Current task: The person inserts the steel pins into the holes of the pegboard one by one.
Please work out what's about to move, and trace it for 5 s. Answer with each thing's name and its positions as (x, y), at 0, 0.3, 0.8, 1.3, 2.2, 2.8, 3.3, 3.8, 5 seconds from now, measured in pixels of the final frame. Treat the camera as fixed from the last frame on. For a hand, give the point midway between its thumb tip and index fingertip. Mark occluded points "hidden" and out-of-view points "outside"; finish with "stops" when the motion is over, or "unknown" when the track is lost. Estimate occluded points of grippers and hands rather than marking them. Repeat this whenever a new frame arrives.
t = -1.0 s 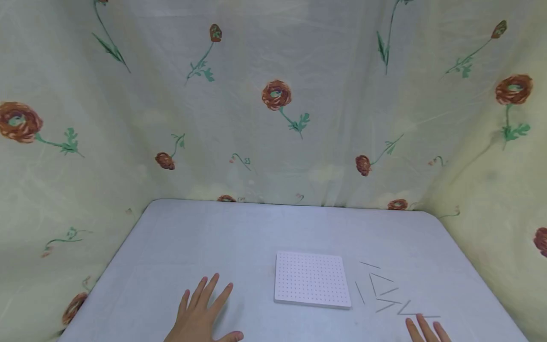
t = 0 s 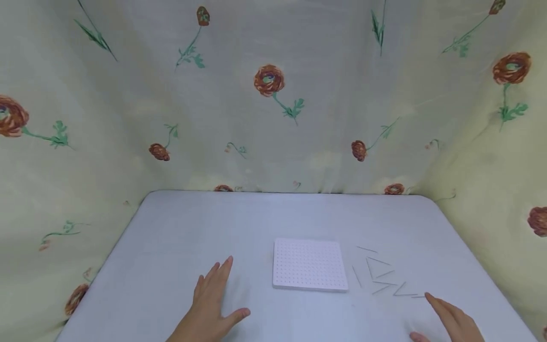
left hand: (250, 276) (268, 271) (284, 264) (286, 267) stops

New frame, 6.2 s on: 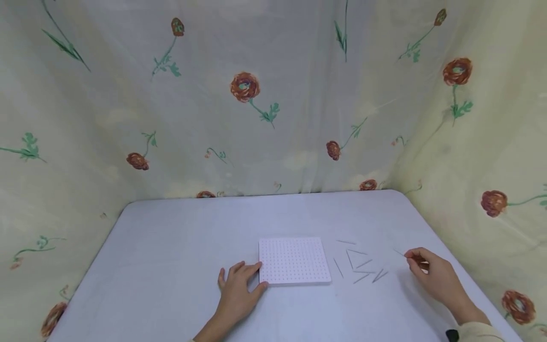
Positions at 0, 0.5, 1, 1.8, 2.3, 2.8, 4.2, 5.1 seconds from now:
thin steel pin: (385, 259) (373, 246) (346, 232) (290, 217) (266, 227) hidden (261, 238) (261, 238)

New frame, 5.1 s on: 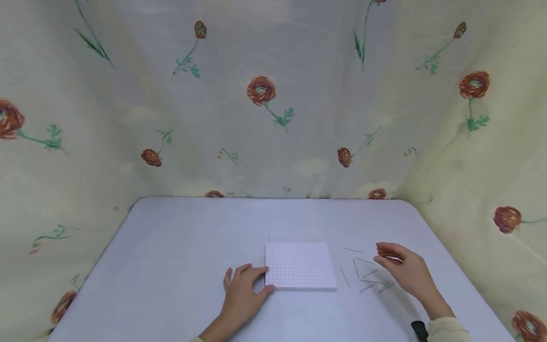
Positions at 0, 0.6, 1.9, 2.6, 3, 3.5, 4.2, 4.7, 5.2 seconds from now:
thin steel pin: (387, 287) (387, 287) (387, 287) (387, 288) (385, 288) (385, 288) (384, 284) (388, 276) (387, 263)
right hand: (374, 245) (395, 273) stops

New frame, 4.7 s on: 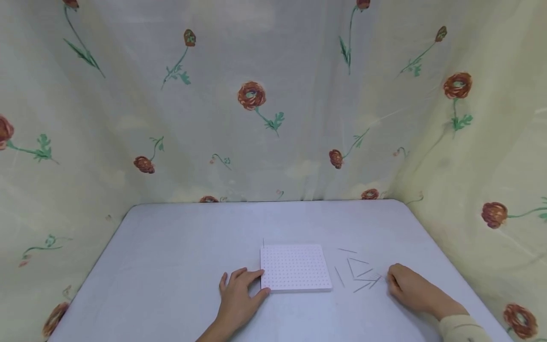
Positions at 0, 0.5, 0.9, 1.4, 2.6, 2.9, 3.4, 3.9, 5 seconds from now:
thin steel pin: (381, 275) (380, 262) (379, 252) (368, 251) (284, 229) (276, 231) (270, 241) stops

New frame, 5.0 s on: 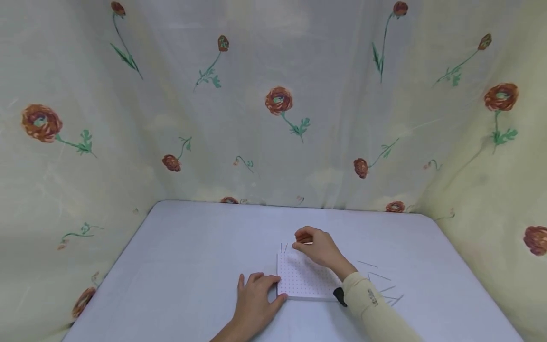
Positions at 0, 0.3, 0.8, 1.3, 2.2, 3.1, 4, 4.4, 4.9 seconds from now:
right hand: (299, 237) (331, 237) (384, 261) (403, 278) (402, 286) (401, 290) stops

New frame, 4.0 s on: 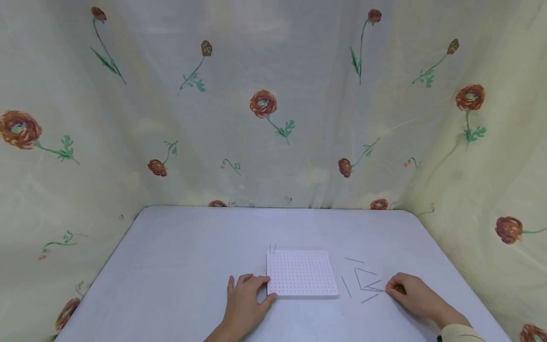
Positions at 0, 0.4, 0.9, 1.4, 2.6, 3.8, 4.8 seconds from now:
thin steel pin: (376, 289) (376, 287) (377, 286) (382, 281) (379, 279) (372, 257) (319, 242)
right hand: (385, 283) (385, 283) (386, 285) (387, 280) (388, 268) (375, 240) (326, 227)

